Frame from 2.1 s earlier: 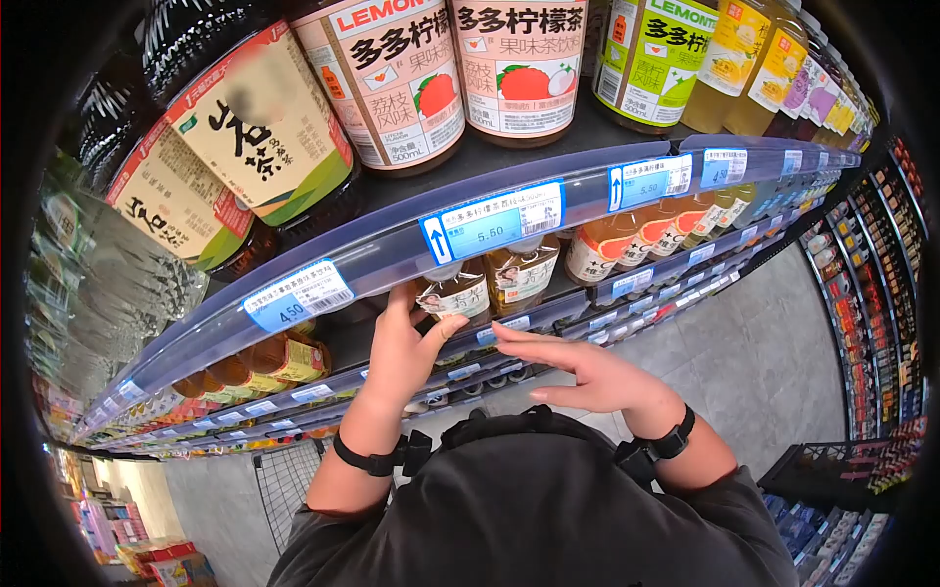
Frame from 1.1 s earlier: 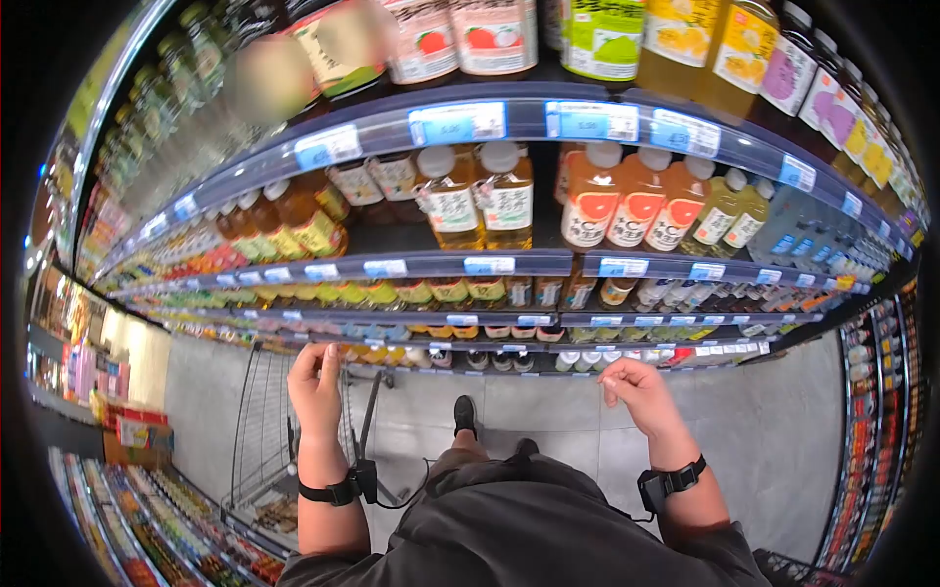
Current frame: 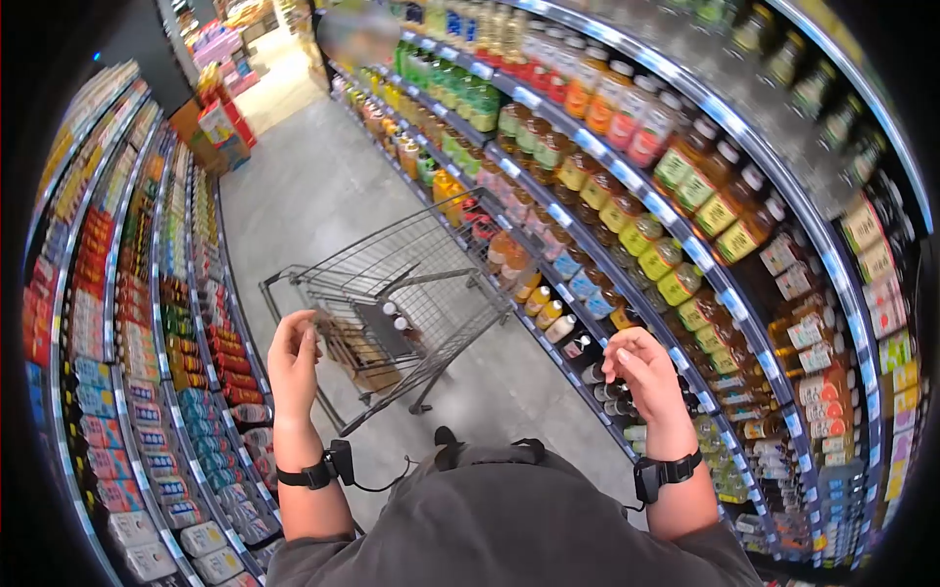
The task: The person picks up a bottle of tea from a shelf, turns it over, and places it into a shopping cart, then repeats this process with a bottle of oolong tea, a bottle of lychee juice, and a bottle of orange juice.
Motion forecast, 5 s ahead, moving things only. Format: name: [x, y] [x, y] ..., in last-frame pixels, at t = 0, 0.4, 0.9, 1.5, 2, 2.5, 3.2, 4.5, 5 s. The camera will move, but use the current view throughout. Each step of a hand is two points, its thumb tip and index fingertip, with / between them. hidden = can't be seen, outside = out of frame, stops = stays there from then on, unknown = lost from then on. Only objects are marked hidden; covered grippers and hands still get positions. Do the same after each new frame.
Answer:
amber oolong tea bottle with white cap: [392, 314] [392, 314] [392, 314] [392, 314] [392, 314] [399, 310] [391, 295] [380, 353] [517, 377]
left hand: [311, 331]/[311, 313] [253, 359]/[255, 346] [267, 353]/[272, 359] [342, 292]/[339, 291] [387, 315]/[378, 315] [401, 306]/[386, 304] [385, 296]/[379, 289] [323, 331]/[332, 303] [475, 334]/[498, 297]
right hand: [621, 351]/[614, 343] [464, 320]/[459, 314] [426, 274]/[429, 288] [420, 257]/[419, 267] [401, 305]/[403, 310] [401, 314]/[403, 315] [398, 291]/[400, 297] [429, 372]/[414, 358] [557, 430]/[531, 390]

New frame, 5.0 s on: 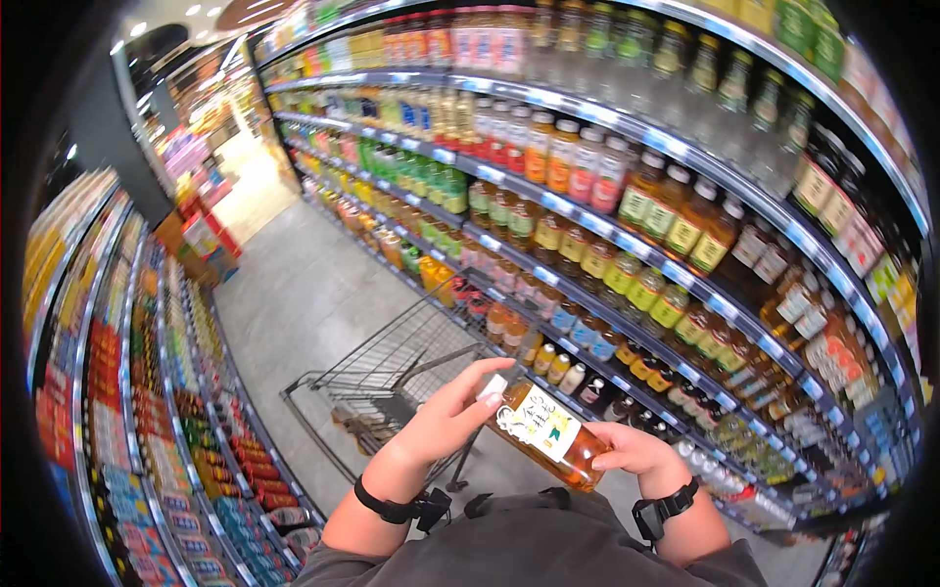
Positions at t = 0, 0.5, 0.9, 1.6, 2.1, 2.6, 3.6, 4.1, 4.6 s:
amber oolong tea bottle with white cap: [545, 430] [707, 398] [759, 374] [769, 316] [766, 281] [764, 282] [766, 274] stops
left hand: [502, 403]/[513, 369] [708, 407]/[701, 365] [766, 397]/[761, 370] [770, 342]/[765, 311] [766, 302]/[764, 274] [761, 299]/[755, 269] [748, 307]/[746, 278] [717, 351]/[718, 333] [648, 354]/[646, 356]
right hand: [590, 464]/[559, 439] [714, 444]/[702, 421] [758, 418]/[752, 396] [772, 367]/[780, 328] [767, 333]/[779, 297] [766, 332]/[775, 301] [786, 372]/[783, 348] [769, 418]/[764, 406] [740, 416]/[737, 415]

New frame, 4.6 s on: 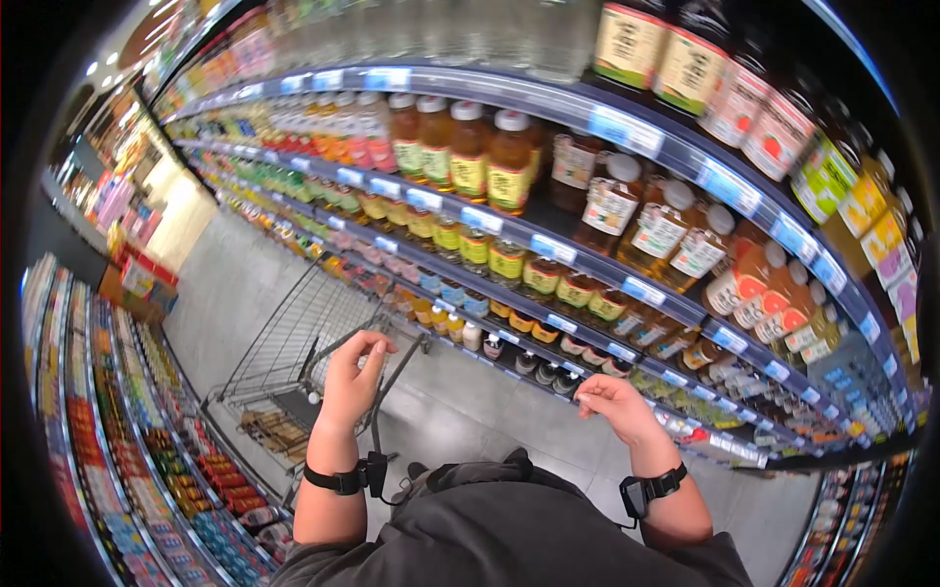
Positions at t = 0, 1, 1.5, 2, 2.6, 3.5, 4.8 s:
amber oolong tea bottle with white cap: hidden [318, 399] [318, 399] [318, 399] [322, 391] [315, 378] [192, 408]
left hand: [383, 345]/[388, 345] [191, 457]/[197, 457] [199, 462]/[204, 462] [249, 401]/[251, 401] [323, 389]/[316, 396] [302, 376]/[300, 376] [188, 425]/[188, 401]
right hand: [580, 399]/[576, 397] [264, 410]/[270, 416] [252, 382]/[255, 387] [290, 359]/[291, 365] [328, 384]/[335, 388] [325, 362]/[336, 369] [207, 437]/[210, 419]

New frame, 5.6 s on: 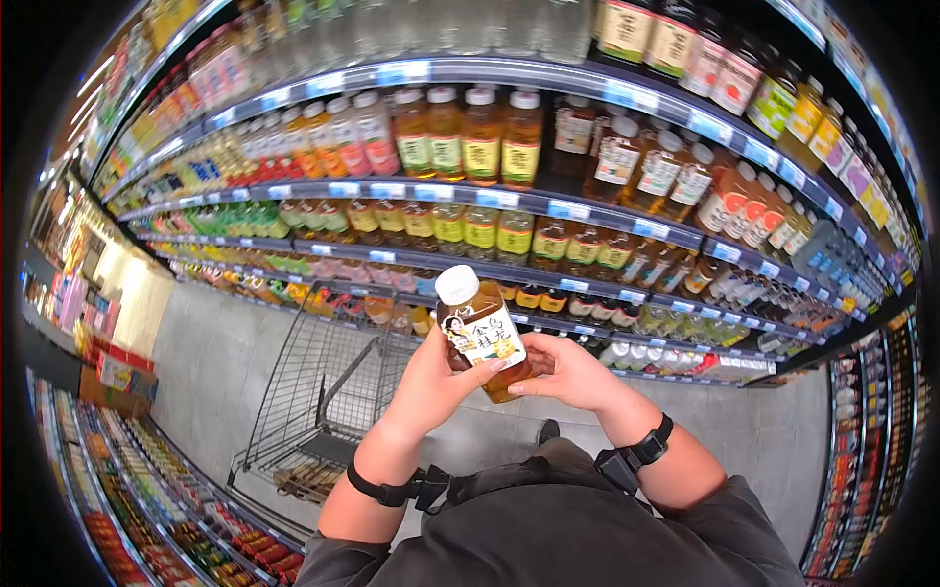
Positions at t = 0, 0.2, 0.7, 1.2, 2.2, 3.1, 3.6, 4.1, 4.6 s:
amber oolong tea bottle with white cap: [483, 333] [564, 295] [609, 245] [568, 189] [573, 161] [578, 148] stops
left hand: [496, 364]/[476, 320] [580, 325]/[566, 281] [629, 273]/[604, 233] [576, 206]/[568, 164] [577, 176]/[563, 137] [577, 174]/[552, 127] [571, 182]/[552, 137] [572, 180]/[552, 133] [570, 187]/[550, 141]
right hand: [511, 393]/[500, 353] [588, 350]/[578, 308] [643, 298]/[627, 244] [612, 247]/[602, 188] [628, 181]/[620, 133] [601, 180]/[598, 124] [597, 174]/[596, 124] [600, 174]/[597, 125] [634, 189]/[623, 146]

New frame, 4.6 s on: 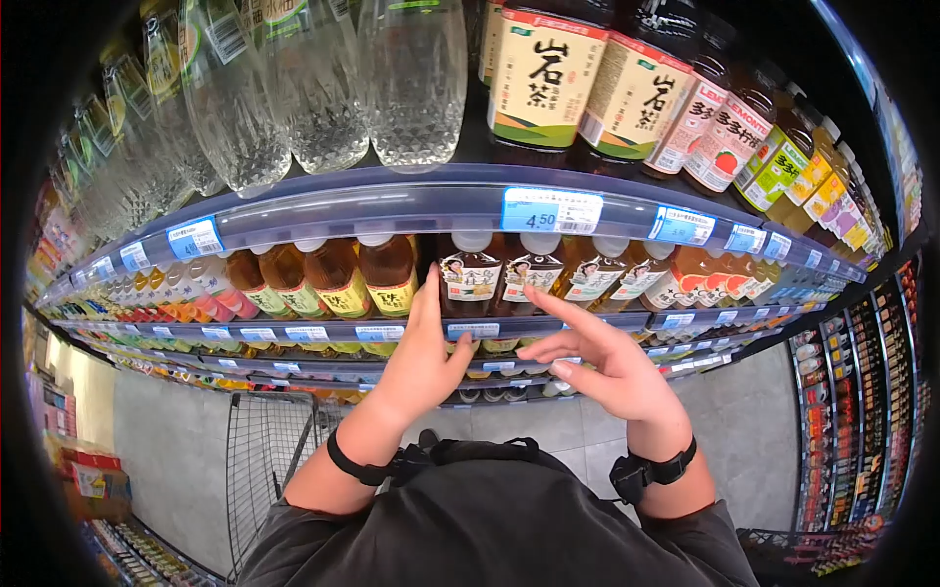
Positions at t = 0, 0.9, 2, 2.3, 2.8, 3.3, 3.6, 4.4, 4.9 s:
gray wire shopping cart: [276, 462] [276, 462] [269, 543] [275, 543] [283, 525] [266, 515] [254, 507] [213, 496] [200, 484]
left hand: [466, 335]/[429, 267] [344, 494]/[334, 472] outside outside outside outside outside outside [207, 582]/[211, 582]
right hand: [557, 370]/[539, 295] [584, 442]/[562, 426] [301, 513]/[300, 510] [310, 488]/[311, 489] [311, 429]/[317, 435] [284, 432]/[304, 433] [264, 432]/[280, 436] [219, 420]/[223, 424] [195, 413]/[197, 417]

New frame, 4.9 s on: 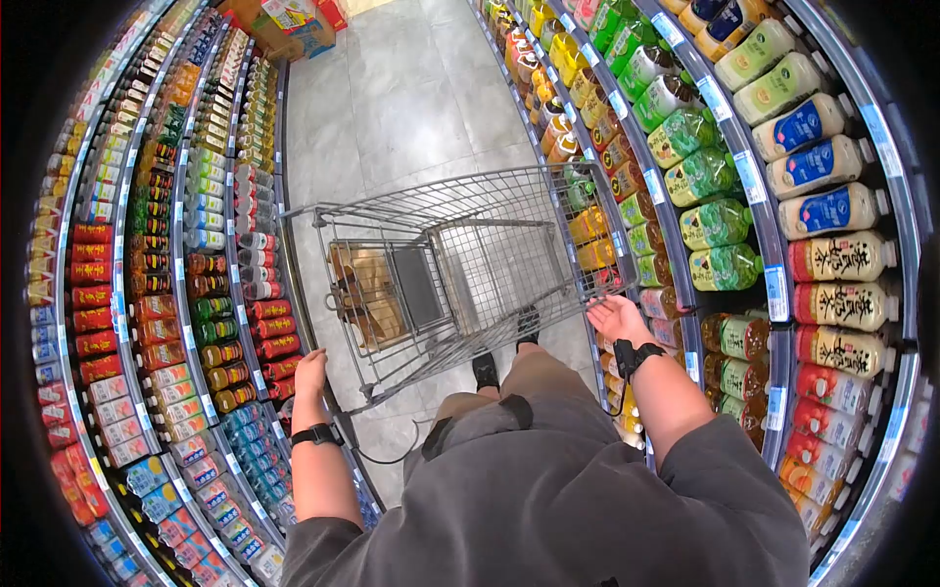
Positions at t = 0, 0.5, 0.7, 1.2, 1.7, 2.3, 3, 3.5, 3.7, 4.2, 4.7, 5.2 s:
gray wire shopping cart: [467, 271] [470, 263] [466, 260] [442, 256] [464, 221] stops
left hand: [323, 356]/[323, 347] [324, 330]/[324, 329] [327, 337]/[326, 338] [320, 333]/[320, 340] [392, 303]/[393, 285] [538, 399]/[545, 373] [563, 460]/[572, 435] [548, 440]/[553, 417] [602, 420]/[615, 401] [794, 404]/[815, 401] [852, 424]/[884, 408] [851, 422]/[879, 405]
right hand: [606, 296]/[600, 297] [602, 288]/[597, 291] [608, 289]/[598, 291] [626, 378]/[616, 372] [626, 486]/[622, 476] [636, 551]/[637, 542] [657, 553]/[656, 546] [663, 545]/[663, 535] [681, 543]/[682, 533] [757, 517]/[767, 499] [828, 481]/[863, 449] [836, 463]/[868, 427]

